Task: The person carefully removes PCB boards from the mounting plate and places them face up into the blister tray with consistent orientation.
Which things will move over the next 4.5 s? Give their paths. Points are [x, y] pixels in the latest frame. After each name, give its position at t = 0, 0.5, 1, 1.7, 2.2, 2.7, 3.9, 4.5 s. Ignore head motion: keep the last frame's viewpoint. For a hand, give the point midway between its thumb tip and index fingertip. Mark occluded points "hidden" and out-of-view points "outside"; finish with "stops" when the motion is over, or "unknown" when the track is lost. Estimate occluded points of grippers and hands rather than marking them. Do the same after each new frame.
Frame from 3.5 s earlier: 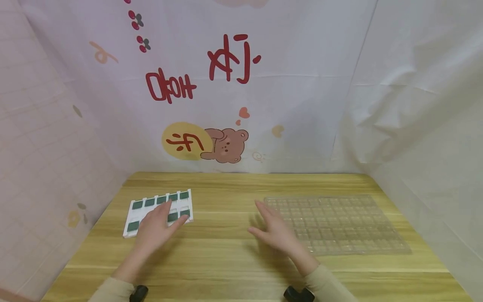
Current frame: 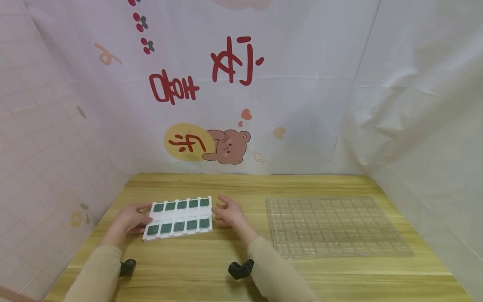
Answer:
white PCB mounting plate: [179, 217] [188, 218] [194, 220] [201, 225] [209, 224] [218, 224] [229, 225] [230, 225]
small green PCB board: [205, 202] [213, 204] [219, 206] [226, 211] [235, 211] [243, 212] [254, 213] [254, 212]
small green PCB board: [205, 223] [213, 225] [219, 228] [226, 233] [235, 235] [243, 236] [255, 237] [256, 236]
small green PCB board: [193, 203] [202, 205] [207, 207] [215, 211] [223, 211] [232, 212] [242, 213] [243, 212]
left hand: [148, 215] [157, 217] [163, 219] [170, 221] [180, 220] [188, 219] [200, 219] [203, 211]
right hand: [215, 204] [220, 206] [226, 211] [233, 217] [242, 218] [251, 223] [265, 224] [255, 209]

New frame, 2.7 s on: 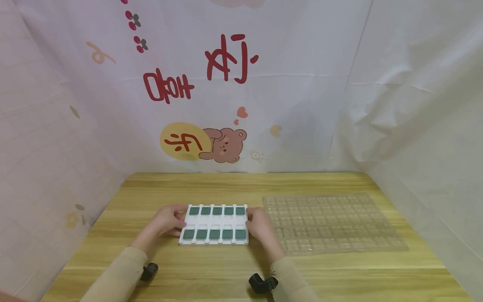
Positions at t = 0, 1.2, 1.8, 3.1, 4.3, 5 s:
white PCB mounting plate: [215, 223] [227, 224] stops
small green PCB board: [240, 211] [251, 211] stops
small green PCB board: [240, 234] [252, 235] stops
small green PCB board: [229, 211] [239, 211] stops
left hand: [185, 219] [197, 218] [200, 210] [203, 215] stops
right hand: [248, 222] [262, 222] [252, 208] [256, 201] [250, 213] [252, 214]

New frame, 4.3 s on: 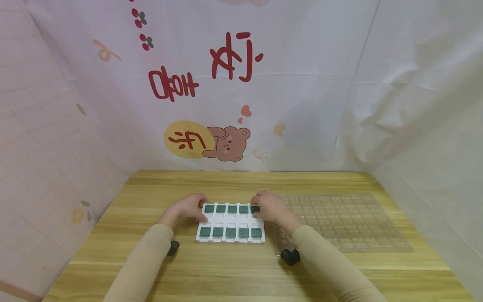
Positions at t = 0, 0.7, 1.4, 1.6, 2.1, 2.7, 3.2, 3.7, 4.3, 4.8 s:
small green PCB board: [255, 209] [255, 209] [259, 202] [267, 197] [274, 198] stops
right hand: [253, 212] [254, 212] [258, 206] [266, 201] [275, 201] [275, 200] [274, 201] [274, 201] [276, 196] [272, 198]

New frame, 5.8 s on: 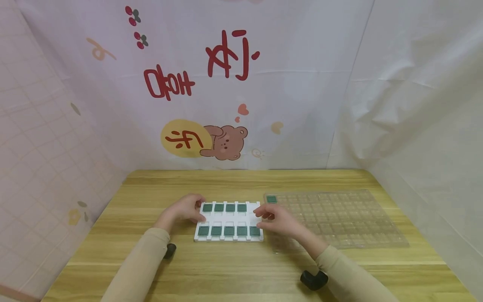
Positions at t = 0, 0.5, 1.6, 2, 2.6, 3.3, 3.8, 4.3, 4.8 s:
small green PCB board: [254, 231] [254, 231] [255, 230] [255, 230] [255, 230] [264, 212] [277, 202] [283, 193] [283, 192]
right hand: [257, 222] [255, 229] [254, 235] [254, 234] [253, 233] [265, 217] [277, 205] [284, 197] [284, 195]

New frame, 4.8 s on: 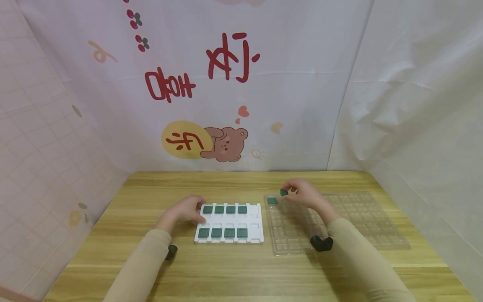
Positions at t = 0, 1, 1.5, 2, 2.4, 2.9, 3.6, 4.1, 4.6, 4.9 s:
right hand: [285, 196] [283, 200] [283, 200] [283, 200] [284, 201] [283, 201] [285, 194] [276, 187] [263, 186] [256, 192]

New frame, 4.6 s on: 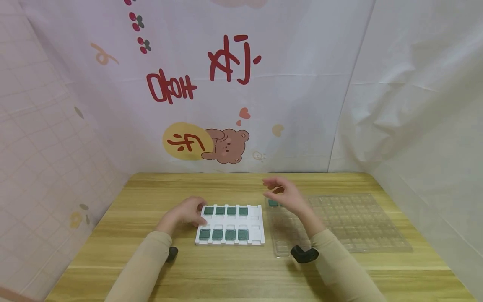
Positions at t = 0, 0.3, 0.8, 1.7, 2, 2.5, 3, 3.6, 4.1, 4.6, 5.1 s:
right hand: [264, 188] [257, 193] [245, 202] [242, 210] [242, 212] [242, 213] [242, 214] [242, 213] [242, 214] [242, 212] [242, 209]

